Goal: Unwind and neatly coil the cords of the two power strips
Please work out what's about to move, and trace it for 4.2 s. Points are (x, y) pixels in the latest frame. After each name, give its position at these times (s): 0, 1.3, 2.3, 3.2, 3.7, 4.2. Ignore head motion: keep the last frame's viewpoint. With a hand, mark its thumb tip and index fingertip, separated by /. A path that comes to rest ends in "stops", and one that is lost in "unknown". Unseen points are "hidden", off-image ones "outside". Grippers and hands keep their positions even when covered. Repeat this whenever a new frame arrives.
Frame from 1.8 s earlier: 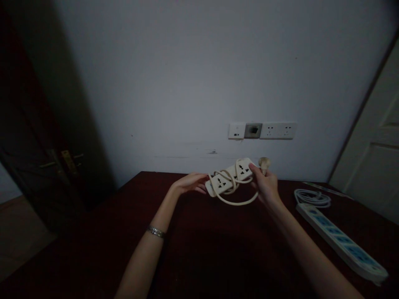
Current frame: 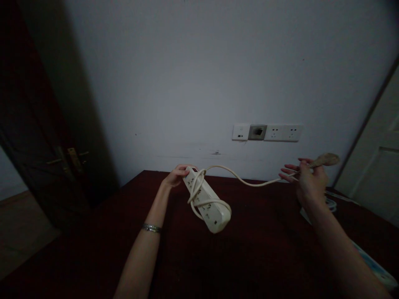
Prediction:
small white power strip with cord: (205, 199) (222, 195) (223, 181) (205, 185) (193, 183) (199, 181)
left hand: (190, 173)/(196, 171) (204, 173)/(207, 171) (220, 166)/(215, 162) (202, 170)/(209, 174) (194, 168)/(206, 171) (201, 166)/(214, 172)
right hand: (299, 161)/(301, 159) (228, 192)/(225, 171) (224, 189)/(226, 166) (326, 151)/(311, 153) outside unknown

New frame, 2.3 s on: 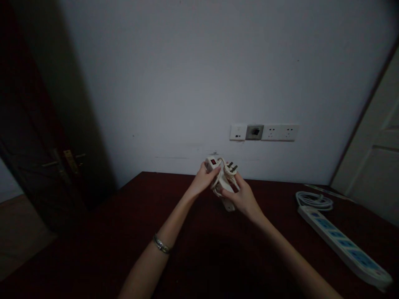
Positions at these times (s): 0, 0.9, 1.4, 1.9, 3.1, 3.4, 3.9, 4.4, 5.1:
small white power strip with cord: (221, 182) (203, 186) (191, 184) (197, 182) (199, 171) (212, 176) (229, 169) (227, 186) (217, 190)
left hand: (218, 167)/(213, 162) (200, 170)/(207, 174) (192, 169)/(204, 172) (199, 166)/(212, 173) (192, 156)/(207, 156) (200, 159)/(203, 158) (208, 161)/(213, 164) (218, 177)/(221, 179) (218, 174)/(227, 187)
right hand: (222, 189)/(223, 167) (320, 151)/(306, 153) outside/(398, 178) unknown

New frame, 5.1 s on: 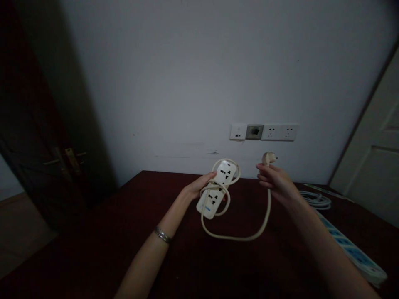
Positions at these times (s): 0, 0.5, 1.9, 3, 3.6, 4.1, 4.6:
small white power strip with cord: (216, 189) (221, 190) (213, 179) (222, 181) (217, 184) (219, 188) (216, 181)
left hand: (217, 173)/(226, 186) (226, 179)/(228, 185) (213, 163)/(217, 171) (226, 169)/(228, 169) (229, 179)/(227, 169) (229, 181)/(230, 176) (218, 168)/(223, 175)
right hand: (253, 167)/(259, 169) (240, 171)/(243, 178) (233, 191)/(229, 190) (234, 179)/(235, 162) (228, 180)/(226, 178) (237, 168)/(240, 167) (257, 156)/(260, 149)

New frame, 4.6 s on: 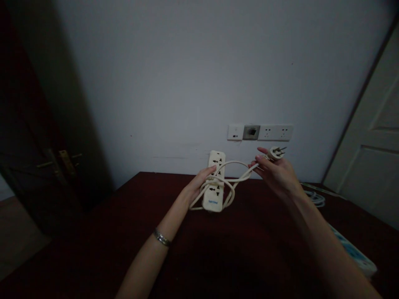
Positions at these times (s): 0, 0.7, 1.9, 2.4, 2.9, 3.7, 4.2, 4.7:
small white power strip with cord: (214, 181) (210, 178) (197, 185) (191, 178) (200, 176) (199, 175) (204, 179) (207, 180)
left hand: (216, 168)/(221, 175) (208, 165)/(216, 173) (200, 175)/(201, 180) (190, 166)/(196, 174) (200, 163)/(205, 170) (201, 162)/(205, 167) (207, 166)/(210, 172) (210, 166)/(213, 173)
right hand: (255, 156)/(257, 149) (274, 129)/(272, 120) unknown

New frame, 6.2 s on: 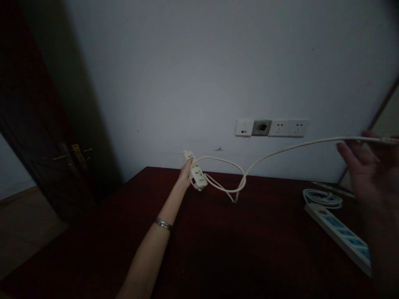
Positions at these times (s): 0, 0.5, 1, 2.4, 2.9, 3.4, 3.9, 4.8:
small white power strip with cord: (195, 170) (178, 168) (185, 166) (200, 164) (190, 164) (206, 180) (212, 188) (212, 192)
left hand: (192, 158)/(194, 162) (175, 156)/(178, 160) (179, 156)/(184, 158) (192, 155)/(194, 154) (186, 154)/(189, 155) (203, 170)/(204, 173) (210, 180)/(207, 180) (212, 184)/(207, 183)

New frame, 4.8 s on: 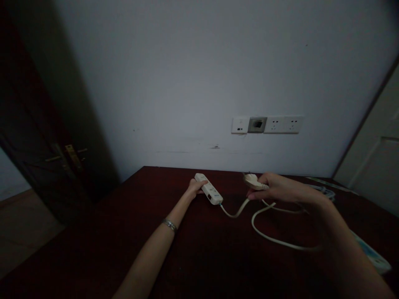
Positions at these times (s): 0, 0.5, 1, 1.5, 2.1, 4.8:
small white power strip with cord: (209, 189) (208, 191) (207, 193) (207, 193) (205, 199) (198, 205)
left hand: (208, 181)/(204, 181) (207, 184)/(205, 187) (205, 186)/(203, 190) (204, 187)/(203, 191) (244, 179)/(238, 164) (219, 223)/(207, 236)
right hand: (249, 199)/(261, 203) (244, 202)/(255, 206) (236, 213)/(246, 215) (227, 222)/(239, 223) (265, 124)/(257, 136) unknown

